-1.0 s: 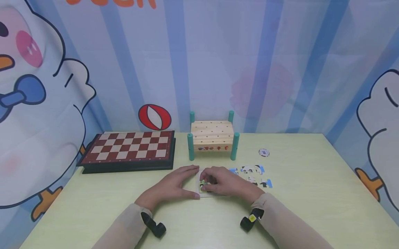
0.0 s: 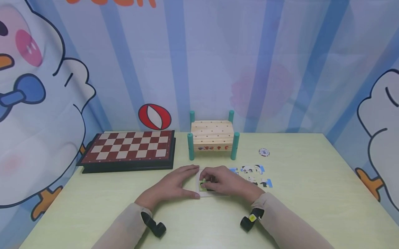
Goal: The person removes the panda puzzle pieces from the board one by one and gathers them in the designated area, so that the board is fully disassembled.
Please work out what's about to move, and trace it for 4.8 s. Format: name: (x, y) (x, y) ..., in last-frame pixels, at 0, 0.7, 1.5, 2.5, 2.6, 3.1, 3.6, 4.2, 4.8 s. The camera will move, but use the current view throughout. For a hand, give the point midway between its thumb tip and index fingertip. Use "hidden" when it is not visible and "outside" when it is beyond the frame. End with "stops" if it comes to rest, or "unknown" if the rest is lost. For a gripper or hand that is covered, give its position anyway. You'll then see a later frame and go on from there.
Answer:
green and white panda puzzle piece: (203, 186) (203, 186) (203, 186) (204, 187) (204, 187) (203, 186) (207, 187) (228, 187) (241, 193)
right hand: (200, 179) (200, 179) (200, 179) (200, 180) (199, 181) (200, 179) (204, 179) (224, 179) (234, 184)

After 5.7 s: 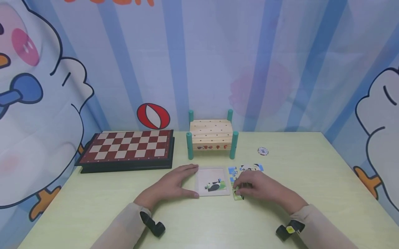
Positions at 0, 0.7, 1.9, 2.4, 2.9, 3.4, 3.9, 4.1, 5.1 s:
right hand: (231, 186) (233, 189) (233, 189) (231, 187) (230, 184) (230, 183) (227, 181) (216, 178) (210, 184)

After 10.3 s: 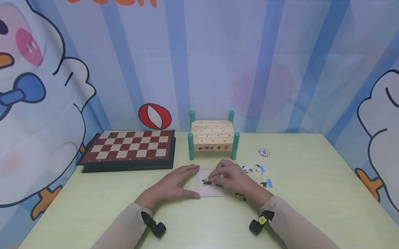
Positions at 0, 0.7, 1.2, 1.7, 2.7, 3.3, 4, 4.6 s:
black and white panda puzzle piece: (208, 181) (209, 178) (212, 178) (213, 179) (227, 181) (239, 182) (253, 189) (256, 195)
right hand: (209, 175) (209, 172) (211, 173) (212, 173) (226, 174) (237, 176) (249, 183) (251, 188)

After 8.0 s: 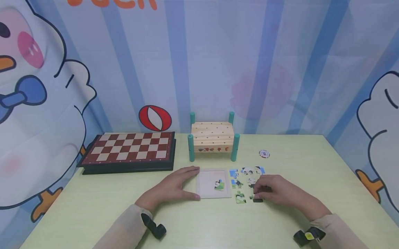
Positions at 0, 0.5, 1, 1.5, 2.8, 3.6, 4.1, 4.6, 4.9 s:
right hand: (250, 190) (250, 185) (250, 185) (250, 186) (238, 185) (221, 178) (222, 181) stops

